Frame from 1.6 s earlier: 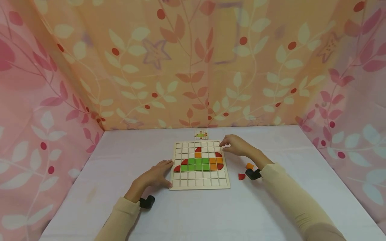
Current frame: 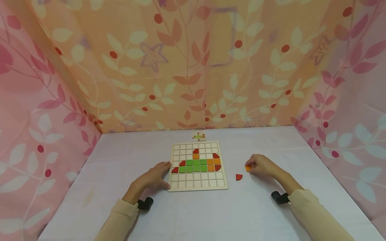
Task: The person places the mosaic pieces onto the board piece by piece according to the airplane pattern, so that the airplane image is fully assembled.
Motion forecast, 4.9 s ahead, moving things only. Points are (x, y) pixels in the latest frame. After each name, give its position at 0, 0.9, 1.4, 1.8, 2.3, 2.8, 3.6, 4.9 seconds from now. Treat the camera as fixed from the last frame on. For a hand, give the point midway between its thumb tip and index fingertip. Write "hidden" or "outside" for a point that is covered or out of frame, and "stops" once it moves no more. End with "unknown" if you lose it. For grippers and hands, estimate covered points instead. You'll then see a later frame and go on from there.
orange square mosaic tile: (248, 169) (248, 168) (248, 168) (248, 168) (238, 168) (221, 166) (199, 172) (197, 176)
right hand: (247, 170) (247, 171) (247, 171) (247, 171) (237, 170) (219, 169) (196, 175) (202, 175)

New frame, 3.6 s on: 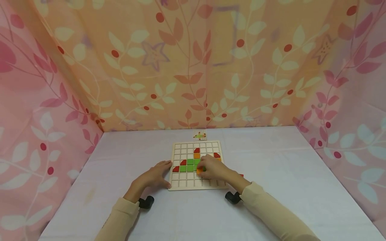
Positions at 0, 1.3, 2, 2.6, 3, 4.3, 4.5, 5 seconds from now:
red quarter-circle mosaic tile: (242, 176) hidden hidden (240, 177) (240, 177) (241, 177) (241, 177) (234, 174)
right hand: (197, 174) (202, 174) (230, 175) (239, 179) (239, 179) (241, 181) (241, 181) (233, 177)

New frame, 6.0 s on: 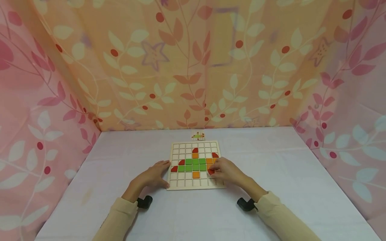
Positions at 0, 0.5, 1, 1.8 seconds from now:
red quarter-circle mosaic tile: (211, 171) (200, 177) (196, 181) (196, 182)
right hand: (210, 176) (199, 181) (195, 185) (195, 185)

